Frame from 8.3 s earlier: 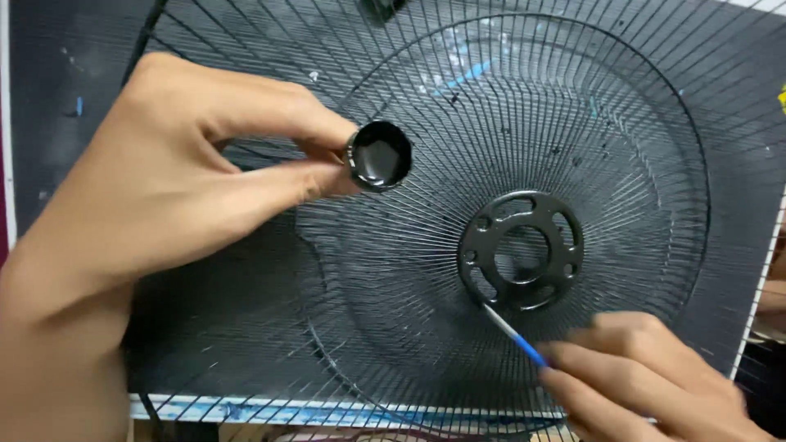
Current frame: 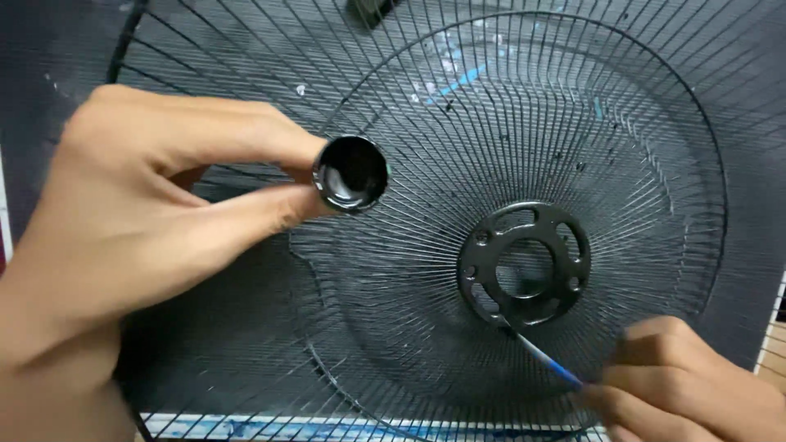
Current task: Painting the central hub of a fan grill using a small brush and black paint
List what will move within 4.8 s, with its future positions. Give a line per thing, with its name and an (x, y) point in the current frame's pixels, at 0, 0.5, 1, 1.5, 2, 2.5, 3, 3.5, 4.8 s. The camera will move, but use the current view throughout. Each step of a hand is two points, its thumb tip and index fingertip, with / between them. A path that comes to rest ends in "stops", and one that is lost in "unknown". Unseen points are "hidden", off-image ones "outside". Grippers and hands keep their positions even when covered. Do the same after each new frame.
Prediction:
small blue paintbrush: (569, 376) (532, 361) (526, 352) (559, 368) (602, 359) (623, 358) (577, 407) (592, 358) (637, 305)
right hand: (598, 434)/(580, 398) (566, 426)/(554, 376) (567, 436)/(554, 373) (593, 435)/(578, 383) (688, 406)/(632, 381) (722, 384)/(651, 369) (603, 425)/outside (606, 421)/(599, 384) (755, 330)/(683, 335)

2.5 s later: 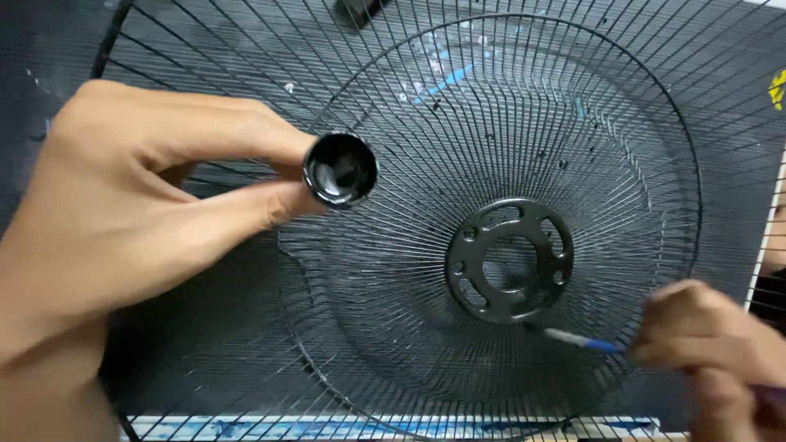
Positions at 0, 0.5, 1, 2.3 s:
small blue paintbrush: (608, 347) (566, 398) (578, 348) (620, 296)
right hand: (700, 369)/(634, 357) (592, 414)/(608, 432) (594, 409)/(586, 374) (729, 315)/(664, 323)

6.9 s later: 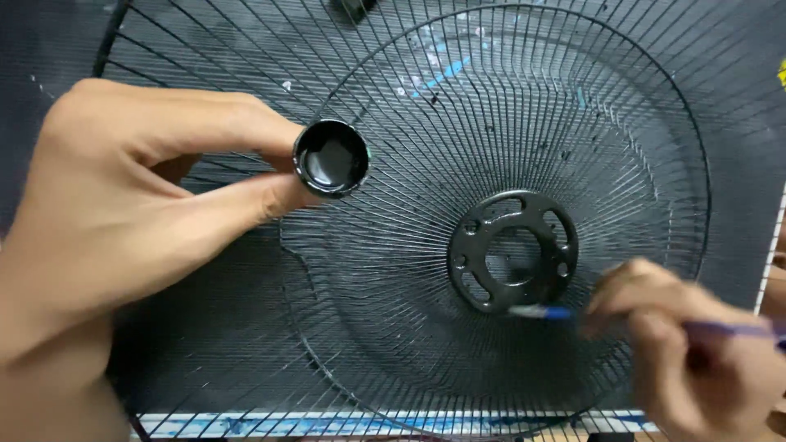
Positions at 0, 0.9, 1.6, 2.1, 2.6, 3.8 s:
small cap of black paint: (330, 158) (301, 128) (308, 134) (308, 133) (333, 180) (383, 333)
small blue paintbrush: (602, 319) (655, 423) (637, 425) (697, 420) (738, 277) outside
left hand: (323, 189)/(319, 175) (321, 183)/(313, 158) (325, 179)/(316, 162) (321, 176)/(311, 167) (318, 211)/(323, 202) (359, 351)/(366, 338)
right hand: (678, 311)/(621, 308) (623, 409)/(596, 390) (597, 429)/(580, 394) (673, 422)/(631, 395) outside/(785, 279) outside

